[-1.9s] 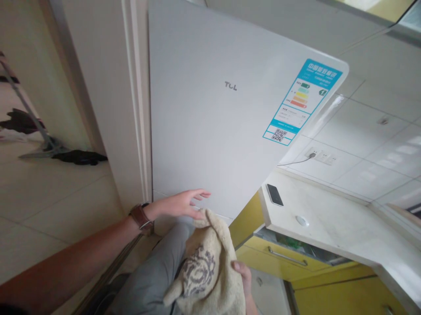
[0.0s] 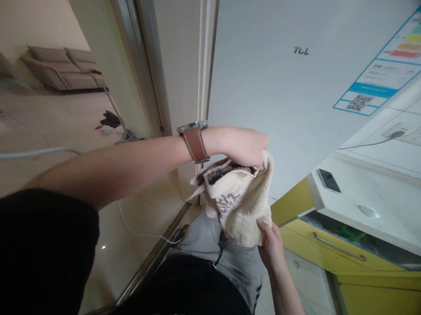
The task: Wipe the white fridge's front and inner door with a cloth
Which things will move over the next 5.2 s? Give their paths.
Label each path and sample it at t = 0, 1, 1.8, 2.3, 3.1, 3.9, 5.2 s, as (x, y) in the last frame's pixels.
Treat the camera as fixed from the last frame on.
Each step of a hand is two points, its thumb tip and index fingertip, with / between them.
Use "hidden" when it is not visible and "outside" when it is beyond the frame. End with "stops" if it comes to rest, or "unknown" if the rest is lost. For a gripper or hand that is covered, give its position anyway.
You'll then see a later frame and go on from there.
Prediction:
beige patterned cloth: (238, 198) (271, 260) (246, 202) (254, 201) (355, 109) outside outside
left hand: (256, 168)/(248, 165) (250, 244)/(253, 238) (249, 186)/(249, 191) (254, 163)/(253, 162) outside outside outside
right hand: (257, 218)/(251, 216) (278, 235)/(279, 239) (240, 209)/(245, 197) (275, 200)/(272, 185) (321, 124)/(332, 102) outside outside

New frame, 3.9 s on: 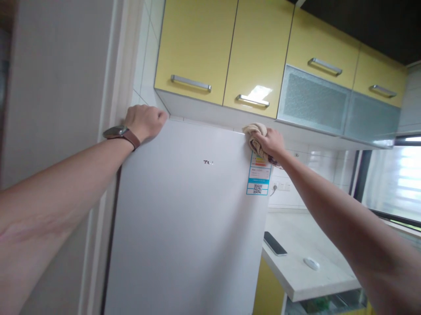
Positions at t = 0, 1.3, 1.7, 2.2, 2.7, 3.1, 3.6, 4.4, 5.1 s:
beige patterned cloth: (259, 140) (259, 139) (260, 140) (255, 192) (249, 176) (255, 138) stops
right hand: (253, 132)/(259, 138) (256, 131)/(257, 135) (256, 138)/(258, 132) (247, 212)/(244, 189) (244, 195)/(236, 176) (245, 136)/(249, 130) (246, 137)/(250, 130) stops

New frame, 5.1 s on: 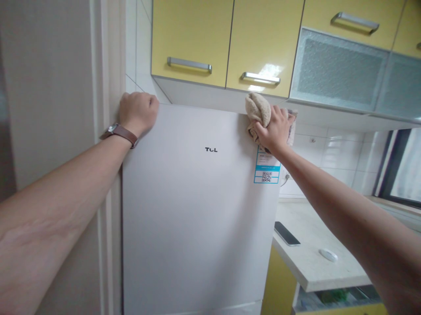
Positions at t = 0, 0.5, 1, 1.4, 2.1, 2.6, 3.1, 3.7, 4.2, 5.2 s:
beige patterned cloth: (266, 119) (266, 119) (265, 123) (259, 212) (274, 121) (275, 122) (274, 120) (274, 120) (261, 209) (257, 119)
right hand: (255, 120)/(260, 111) (255, 120)/(261, 112) (253, 128)/(259, 111) (253, 234)/(244, 214) (265, 122)/(267, 113) (266, 118)/(269, 108) (266, 119)/(269, 110) (268, 122)/(271, 115) (254, 226)/(247, 208) (246, 116)/(252, 108)

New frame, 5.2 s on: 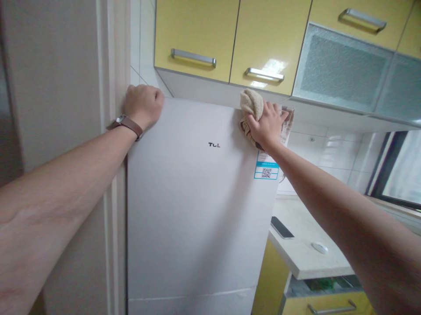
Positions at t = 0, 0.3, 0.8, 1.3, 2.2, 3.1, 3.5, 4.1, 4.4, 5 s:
beige patterned cloth: (260, 117) (261, 118) (261, 118) (261, 118) (207, 186) (172, 186) (193, 161) (228, 119) (214, 157) (252, 246)
left hand: (158, 93)/(159, 102) (158, 94)/(160, 102) (158, 94)/(160, 102) (158, 93)/(160, 102) (161, 94)/(163, 103) (161, 92)/(162, 103) (160, 94)/(164, 104) (167, 91)/(168, 103) (162, 92)/(165, 100) (162, 92)/(164, 102)
right hand: (249, 113)/(255, 106) (250, 114)/(256, 107) (251, 115)/(257, 107) (250, 118)/(256, 106) (207, 209)/(192, 196) (157, 210)/(146, 188) unknown

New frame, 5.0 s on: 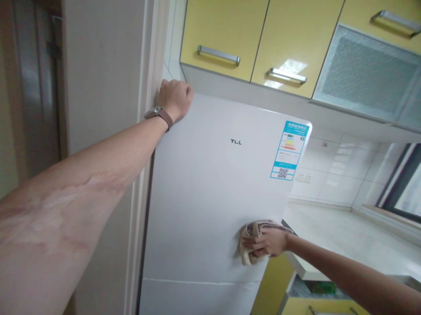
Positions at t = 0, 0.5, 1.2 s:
beige patterned cloth: (261, 241) (300, 125) (290, 169)
left hand: (193, 86)/(191, 96) (189, 87)/(187, 93) (190, 88)/(186, 88)
right hand: (263, 251)/(250, 254) (290, 128)/(298, 115) (278, 177)/(282, 159)

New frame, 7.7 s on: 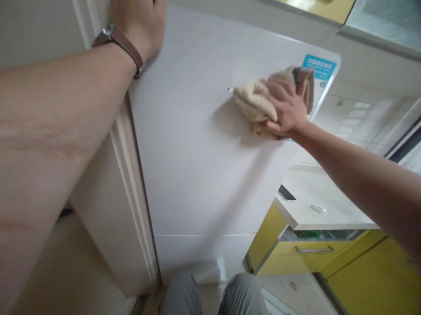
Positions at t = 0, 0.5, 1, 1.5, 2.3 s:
beige patterned cloth: (271, 102) (284, 61) (257, 96) (239, 130) (234, 143)
left hand: outside/(160, 5) outside/(162, 24) stops
right hand: (254, 123)/(255, 94) (263, 59)/(277, 30) (238, 115)/(238, 84) (227, 151)/(222, 127) (224, 164)/(218, 141)

